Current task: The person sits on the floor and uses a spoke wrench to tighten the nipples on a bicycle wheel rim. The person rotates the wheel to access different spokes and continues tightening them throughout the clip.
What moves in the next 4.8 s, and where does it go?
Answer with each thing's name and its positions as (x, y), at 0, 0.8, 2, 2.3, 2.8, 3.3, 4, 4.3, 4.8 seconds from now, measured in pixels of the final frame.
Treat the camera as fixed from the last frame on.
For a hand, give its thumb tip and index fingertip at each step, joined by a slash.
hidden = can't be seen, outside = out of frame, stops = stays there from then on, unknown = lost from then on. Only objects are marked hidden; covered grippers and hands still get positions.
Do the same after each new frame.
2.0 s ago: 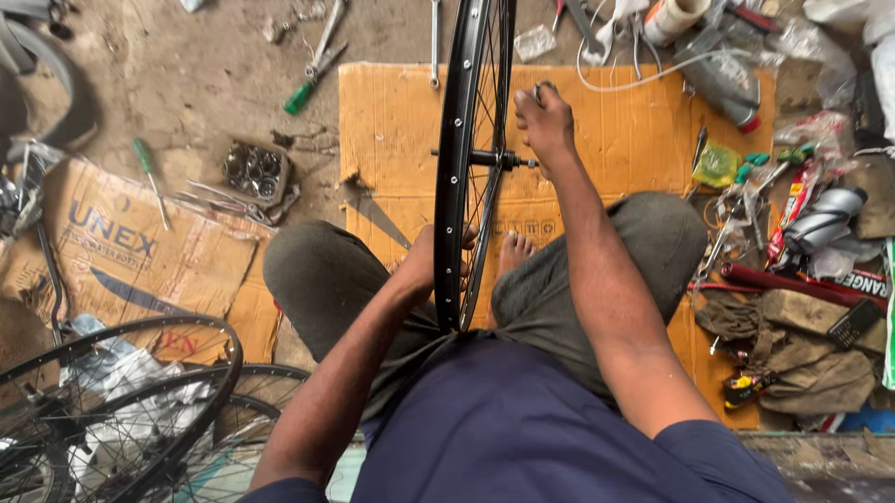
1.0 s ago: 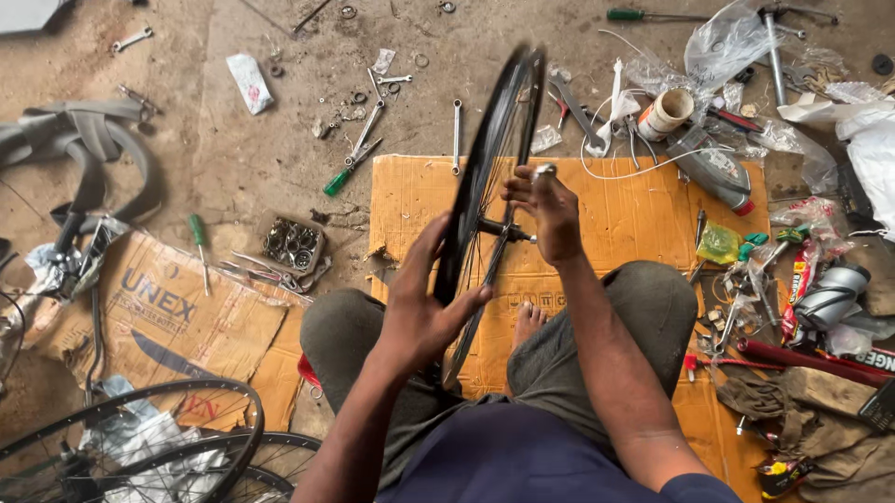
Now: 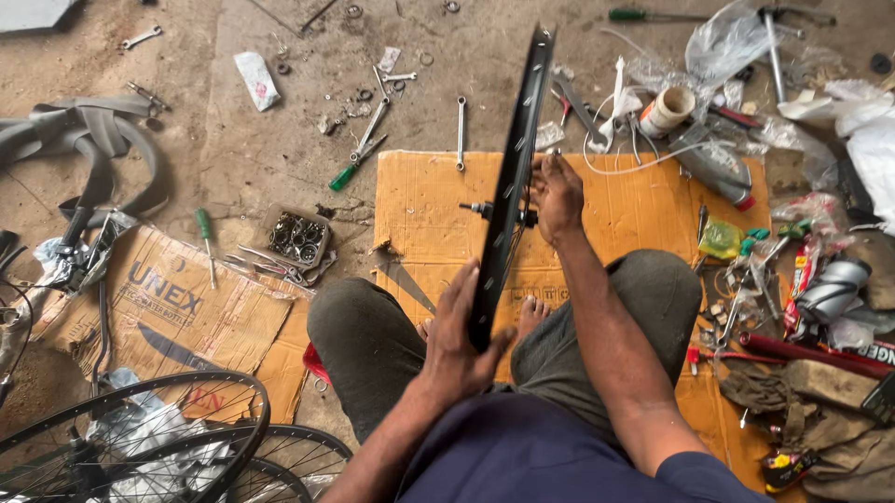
black spoked bicycle wheel: (509, 207) (521, 207) (490, 239) (492, 234) (496, 230) (483, 248) (485, 241) (486, 244) (475, 243)
small metal spoke wrench: (554, 152) (557, 167) hidden hidden hidden (489, 238) (489, 261) (484, 259) (477, 257)
left hand: (506, 333)/(480, 272) (501, 317)/(487, 282) (511, 270)/(473, 208) (522, 279)/(484, 213) (523, 286)/(485, 218) (493, 282)/(464, 230) (504, 277)/(464, 223) (502, 279)/(469, 230) (485, 292)/(445, 241)
right hand: (549, 157)/(537, 167) (553, 163)/(549, 165) (494, 240)/(477, 227) (510, 268)/(478, 242) (488, 273)/(484, 237) (490, 261)/(492, 247) (468, 261)/(474, 245) (481, 269)/(484, 265) (483, 262)/(472, 247)

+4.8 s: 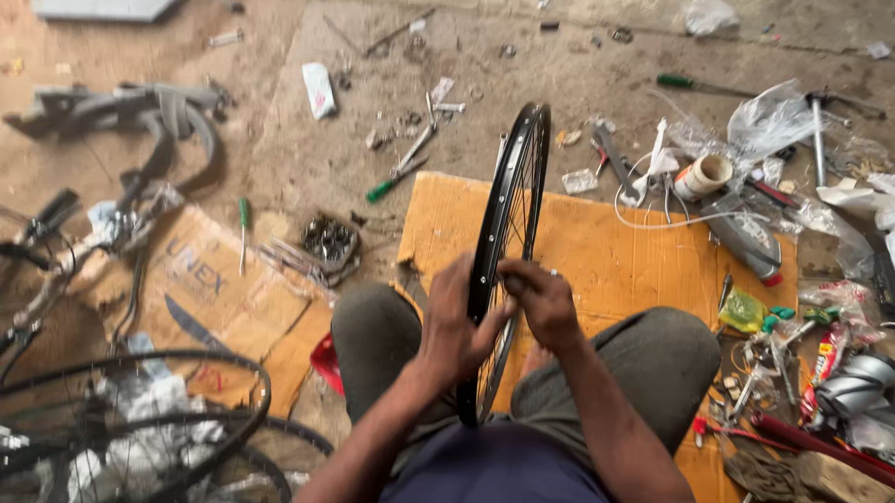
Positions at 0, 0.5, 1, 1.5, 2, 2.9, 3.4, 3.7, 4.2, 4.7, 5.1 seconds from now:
left hand: (508, 307)/(478, 253) (525, 301)/(501, 249) (515, 293)/(496, 254) (510, 286)/(475, 225) (507, 278)/(477, 223) (512, 286)/(484, 231) (514, 295)/(482, 238) (513, 288)/(485, 238) (529, 300)/(497, 242) (524, 285)/(503, 239) (518, 312)/(490, 257)
right hand: (510, 284)/(502, 269) (506, 300)/(486, 270) (506, 294)/(511, 287) (503, 282)/(494, 264) (488, 297)/(494, 280) (498, 293)/(498, 288) (510, 283)/(495, 265) (491, 302)/(494, 281) (482, 293)/(492, 281) (500, 282)/(507, 278) (511, 298)/(506, 278)

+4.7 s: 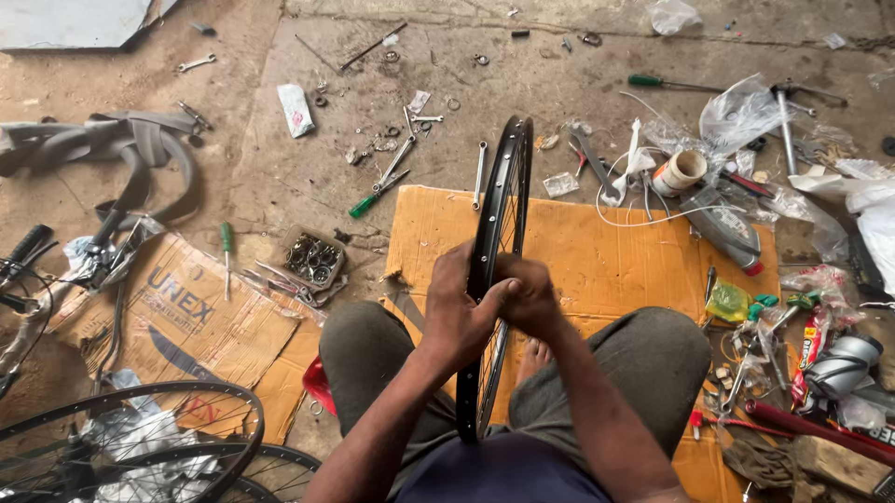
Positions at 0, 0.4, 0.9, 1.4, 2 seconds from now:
left hand: (508, 286)/(484, 242) (504, 313)/(472, 260) (509, 302)/(473, 246) (507, 298)/(478, 248) (503, 294)/(478, 254)
right hand: (484, 284)/(491, 280) (496, 300)/(489, 279) (474, 295)/(485, 287) (483, 294)/(484, 277) (493, 304)/(478, 284)

